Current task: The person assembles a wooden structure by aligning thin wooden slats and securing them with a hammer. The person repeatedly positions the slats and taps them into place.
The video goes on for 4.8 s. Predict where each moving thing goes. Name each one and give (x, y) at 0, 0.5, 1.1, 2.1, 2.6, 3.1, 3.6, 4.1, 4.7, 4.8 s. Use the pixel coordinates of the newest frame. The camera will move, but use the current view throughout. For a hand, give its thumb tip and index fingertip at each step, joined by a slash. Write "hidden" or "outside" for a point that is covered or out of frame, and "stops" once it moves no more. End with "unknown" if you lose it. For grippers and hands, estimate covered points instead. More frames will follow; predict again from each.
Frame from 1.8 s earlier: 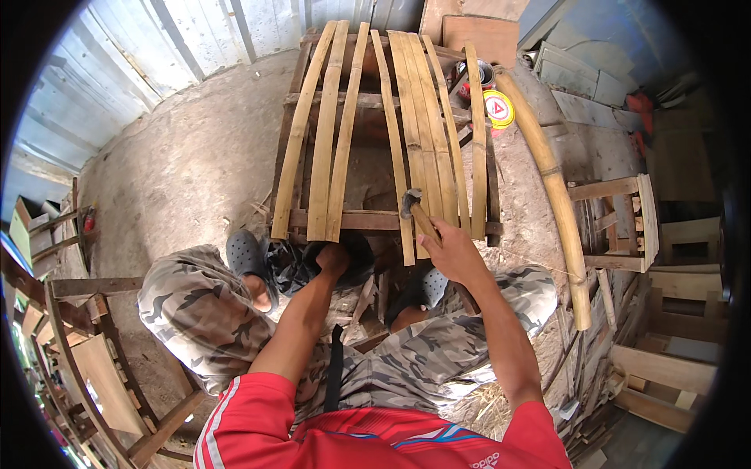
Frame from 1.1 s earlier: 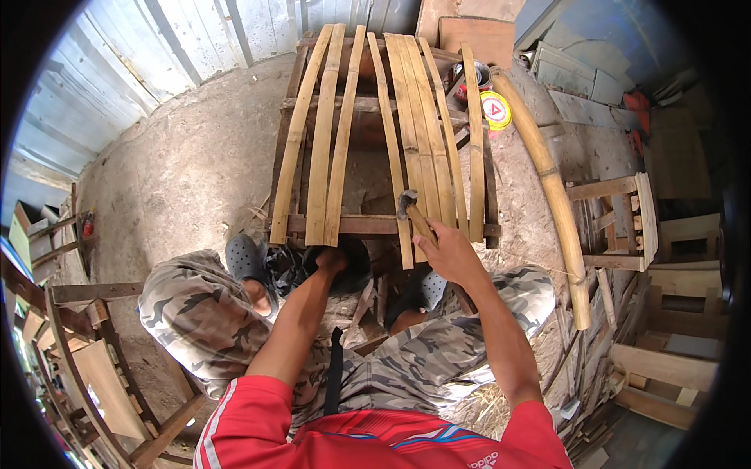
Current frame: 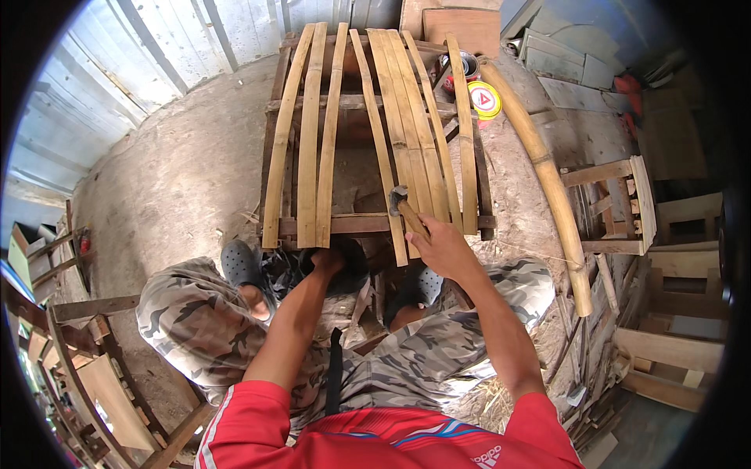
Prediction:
claw hammer with wooden handle: (415, 224) (419, 224) (418, 219) (418, 218) (418, 219) (419, 220) (414, 215) (404, 207) stops
left hand: (342, 256)/(337, 255) (343, 255)/(343, 250) (328, 256)/(328, 251) (326, 250)/(326, 237) (336, 272)/(338, 269) (334, 271)/(336, 269) (335, 262)/(329, 260) (334, 275)/(340, 273) (359, 287)/(360, 283) (360, 275)/(364, 270)
right hand: (412, 233)/(420, 224) (414, 232)/(423, 225) (413, 230)/(423, 218) (411, 230)/(419, 215) (413, 232)/(421, 216) (414, 232)/(422, 217) (410, 227)/(418, 212) (397, 219)/(402, 202) stops

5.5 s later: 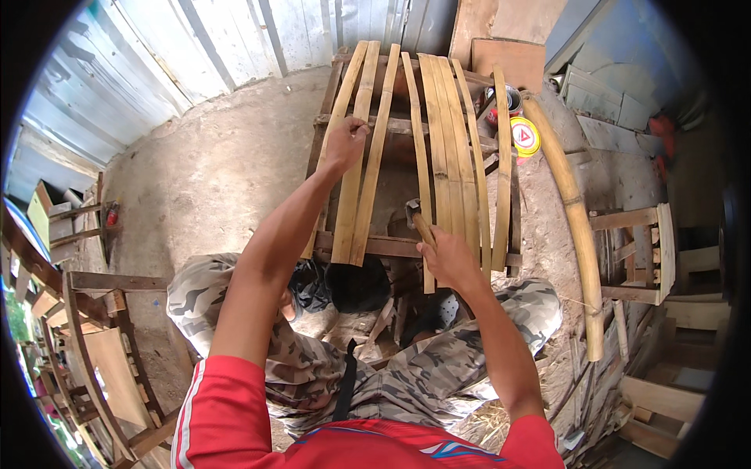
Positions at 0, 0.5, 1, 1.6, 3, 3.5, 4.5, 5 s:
claw hammer with wooden handle: (427, 236) (431, 237) (425, 238) (427, 234) (419, 125) (412, 123) (408, 126) (425, 131)
left hand: (366, 127)/(362, 126) (377, 130)/(376, 129) (378, 132)/(378, 128) (381, 122)/(381, 119) (383, 123)/(385, 119) (383, 122)/(384, 119) (384, 124)/(386, 121) (386, 124)/(383, 116)
right hand: (422, 244)/(431, 239) (425, 248)/(433, 241) (419, 248)/(427, 235) (422, 245)/(431, 236) (407, 120)/(412, 118) (400, 119)/(407, 115) (398, 122)/(404, 118) (415, 130)/(424, 125)

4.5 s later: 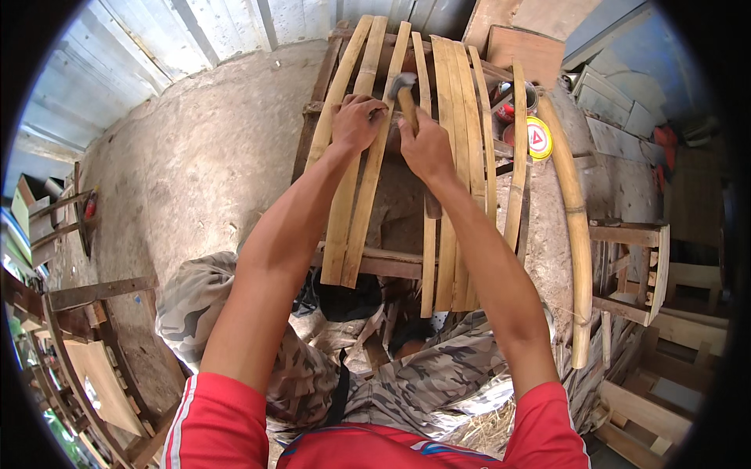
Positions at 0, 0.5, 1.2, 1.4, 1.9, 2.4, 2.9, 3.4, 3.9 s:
claw hammer with wooden handle: (412, 121) (432, 129) (413, 117) (412, 121) (409, 123) (426, 119) (410, 122) stops
left hand: (382, 112)/(385, 109) (384, 113)/(382, 103) (386, 113)/(383, 108) (387, 113)/(384, 108) (386, 113)/(384, 107) (390, 136)/(359, 106) (388, 146)/(358, 109) (387, 148)/(355, 110) unknown
right hand: (401, 116)/(408, 111) (421, 128)/(430, 120) (404, 118)/(408, 109) (402, 122)/(408, 116) (401, 116)/(408, 109) (418, 122)/(422, 118) (406, 127)/(412, 112) stops

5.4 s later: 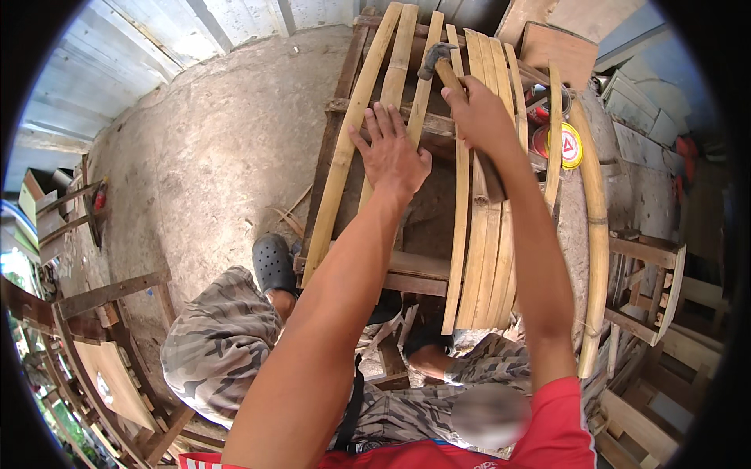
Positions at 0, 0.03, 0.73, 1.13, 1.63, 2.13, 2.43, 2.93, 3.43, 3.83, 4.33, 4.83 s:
claw hammer with wooden handle: (456, 94) (456, 91) (465, 93) (468, 105) (452, 119) (453, 116) (451, 118) (450, 118) (453, 114) (466, 108) (458, 98) (456, 114)
left hand: (420, 151)/(386, 107) (421, 151)/(388, 106) (421, 108)/(410, 95) (419, 111)/(418, 105) (418, 111)/(418, 106) stops
right hand: (445, 90)/(454, 95) (443, 88)/(453, 95) (457, 88)/(460, 97) (460, 102)/(464, 101) (449, 121)/(457, 106) (450, 120)/(458, 107) (449, 120)/(458, 110) (446, 121)/(454, 110) (446, 122)/(456, 107) (458, 111)/(470, 101) (448, 97)/(455, 97) (452, 114)/(458, 100)

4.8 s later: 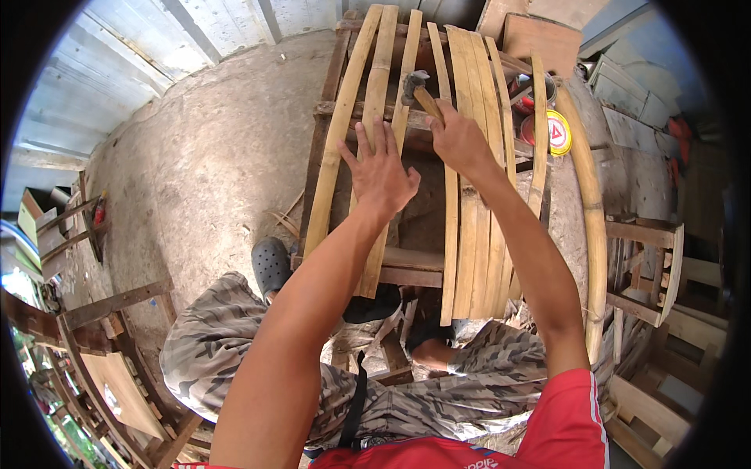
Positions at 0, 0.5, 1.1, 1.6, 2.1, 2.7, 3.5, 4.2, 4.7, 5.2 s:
claw hammer with wooden handle: (435, 113) (454, 84) (438, 127) (456, 145) (428, 135) (433, 112) (450, 90) (445, 86) (450, 103) (433, 120)
left hand: (407, 170)/(381, 124) (405, 171)/(378, 124) (409, 170)/(384, 124) (403, 156)/(383, 123) stops
right hand: (431, 112)/(437, 99) (446, 86)/(454, 71) (434, 124)/(442, 110) (449, 140)/(458, 131) (422, 135)/(434, 120) (425, 103)/(429, 101) (438, 99)/(446, 81) (438, 92)/(450, 74) (432, 115)/(445, 99) (426, 118)/(438, 105)

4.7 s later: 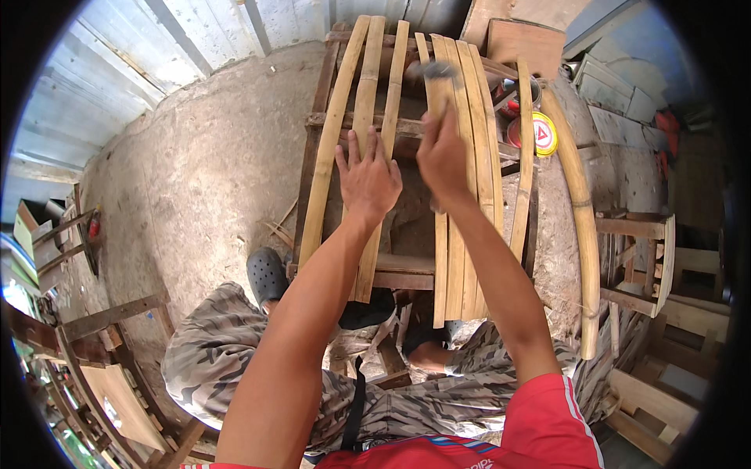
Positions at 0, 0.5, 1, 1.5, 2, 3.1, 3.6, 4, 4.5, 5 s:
claw hammer with wooden handle: (438, 110) (422, 127) (432, 110) (421, 125) (418, 157) (442, 133) (411, 146) (419, 140) (434, 130) (415, 130)
left hand: (392, 163)/(374, 133) (390, 162)/(373, 132) (391, 162)/(372, 133) (391, 161)/(373, 132) (387, 165)/(371, 135) (388, 216)/(374, 166) unknown
right hand: (420, 123)/(434, 107) (415, 126)/(427, 113) (419, 119)/(434, 109) (410, 132)/(428, 121) (407, 162)/(410, 160) (421, 162)/(428, 182) (406, 166)/(417, 183) (411, 166)/(419, 195) (413, 165)/(419, 180) (406, 165)/(415, 180)

